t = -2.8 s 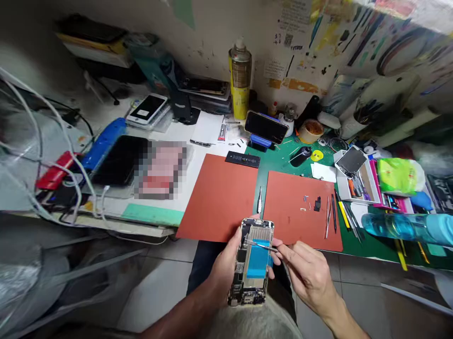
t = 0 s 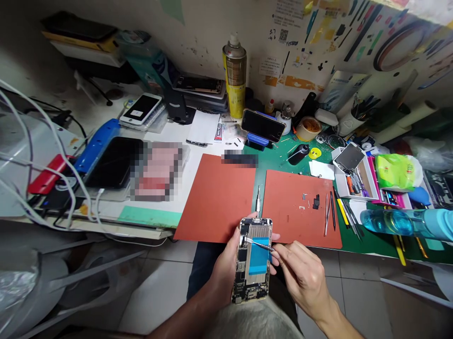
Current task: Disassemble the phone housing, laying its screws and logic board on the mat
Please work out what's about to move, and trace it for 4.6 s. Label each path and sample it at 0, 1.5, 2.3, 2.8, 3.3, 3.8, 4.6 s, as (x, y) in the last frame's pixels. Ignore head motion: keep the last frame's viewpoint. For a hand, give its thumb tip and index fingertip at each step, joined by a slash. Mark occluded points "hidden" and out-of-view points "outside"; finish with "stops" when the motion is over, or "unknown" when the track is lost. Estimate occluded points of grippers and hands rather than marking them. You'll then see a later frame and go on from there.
opened phone housing with blue adhesive: (253, 260) (251, 254) (253, 252) (252, 253) (253, 255) (250, 248) (247, 244)
thin metal tweezers: (263, 247) (252, 261) (251, 255) (251, 257) (252, 256) (249, 256) (247, 250)
left hand: (245, 223)/(257, 213) (231, 224)/(243, 213) (233, 225)/(244, 217) (233, 224)/(247, 213) (233, 225)/(252, 216) (224, 227)/(241, 211) (223, 223)/(239, 208)
right hand: (282, 254)/(270, 255) (262, 279)/(256, 266) (261, 276)/(256, 259) (260, 276)/(255, 264) (264, 274)/(256, 264) (258, 275)/(253, 263) (258, 263)/(248, 257)

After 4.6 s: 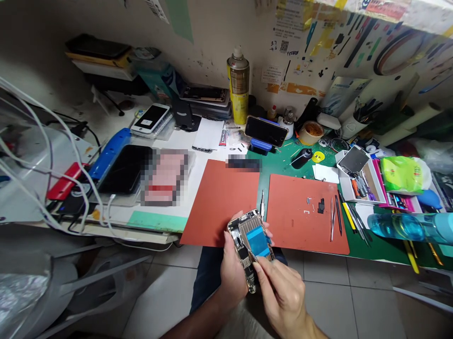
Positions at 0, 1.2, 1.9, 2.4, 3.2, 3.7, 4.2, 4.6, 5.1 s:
opened phone housing with blue adhesive: (252, 249) (251, 248) (249, 247) (254, 259) (263, 282) (260, 227) (230, 214) (232, 210) (232, 210)
thin metal tweezers: (252, 254) (253, 249) (258, 245) (353, 229) hidden hidden hidden hidden hidden
silver precision screwdriver with red cap: (262, 205) (262, 205) (262, 205) (262, 205) (262, 205) (262, 205) (262, 205) (261, 209) (289, 236)
right hand: (264, 268)/(254, 262) (262, 266)/(256, 256) (272, 266)/(265, 258) (362, 238)/(352, 237) (304, 247)/(286, 251) (295, 240)/(283, 241) (270, 230)/(265, 232) (264, 222)/(263, 227) (297, 241)/(300, 243)

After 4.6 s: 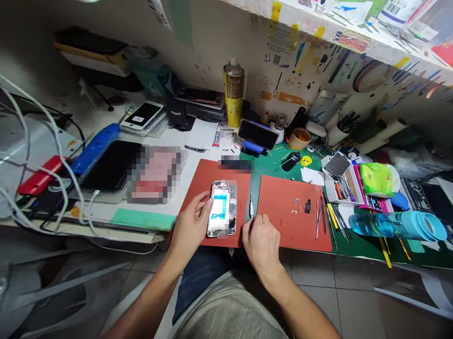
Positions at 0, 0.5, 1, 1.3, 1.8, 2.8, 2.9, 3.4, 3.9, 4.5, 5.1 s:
silver precision screwdriver with red cap: (251, 209) (274, 231) (262, 227) (239, 227) (234, 224) (223, 222) (224, 222) (228, 216) (228, 221) (232, 223) (247, 221)
left hand: (216, 201)/(211, 193) (217, 232)/(213, 209) (223, 230)/(215, 207) (224, 228)/(214, 205) (223, 229)/(212, 203) (217, 229)/(216, 214) (216, 229)/(215, 216) (217, 226)/(215, 215) (217, 226)/(213, 216) (218, 229)/(212, 218) (219, 229)/(213, 213)
right hand: (253, 222)/(253, 227) (282, 236)/(286, 238) (266, 230)/(271, 224) (246, 234)/(244, 228) (241, 230)/(240, 224) (233, 231)/(230, 235) (233, 230)/(230, 235) (236, 227)/(232, 232) (236, 228)/(232, 232) (237, 229)/(234, 229) (252, 220)/(257, 221)

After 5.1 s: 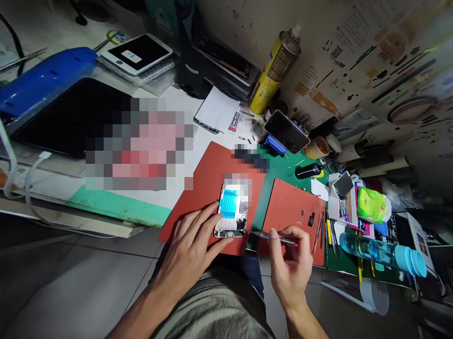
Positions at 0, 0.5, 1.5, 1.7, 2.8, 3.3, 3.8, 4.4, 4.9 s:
silver precision screwdriver with red cap: (275, 238) (282, 241) (328, 287) (327, 287) (321, 282) (322, 283) (323, 284) stops
left hand: (226, 234)/(225, 216) (250, 237)/(255, 239) (311, 224)/(304, 224) (310, 223)/(301, 224) (302, 225)/(304, 223) (305, 222)/(297, 223) (306, 221)/(298, 223) (317, 230)/(305, 231) (303, 233)/(297, 236)
right hand: (273, 234)/(280, 236) (291, 233)/(292, 238) (340, 283)/(335, 289) (340, 284)/(334, 289) (332, 279)/(329, 284) (333, 280)/(330, 285) (334, 280)/(330, 284) (336, 281)/(331, 286) (337, 283)/(332, 288)

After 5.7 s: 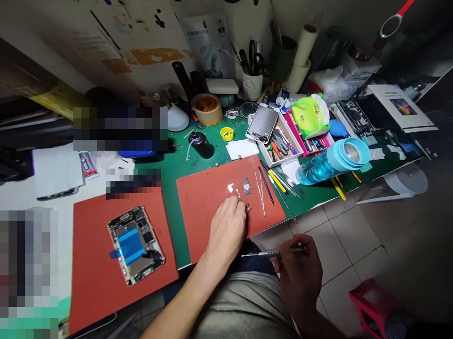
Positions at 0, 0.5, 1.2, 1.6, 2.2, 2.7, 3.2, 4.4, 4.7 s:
left hand: (244, 208)/(245, 213) (240, 194)/(238, 200) (236, 197)/(240, 201) (236, 200)/(242, 200) (230, 199)/(235, 197) (236, 196)/(236, 200) (237, 196)/(240, 201) (238, 228)/(246, 228) (241, 223)/(247, 224)

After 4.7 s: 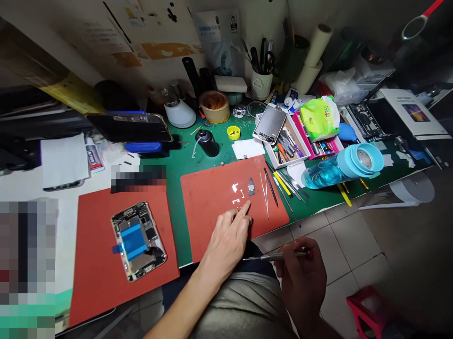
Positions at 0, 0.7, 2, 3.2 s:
left hand: (244, 225)/(250, 225) (234, 224)/(240, 224) (242, 215)/(250, 210) (233, 217)/(240, 209)

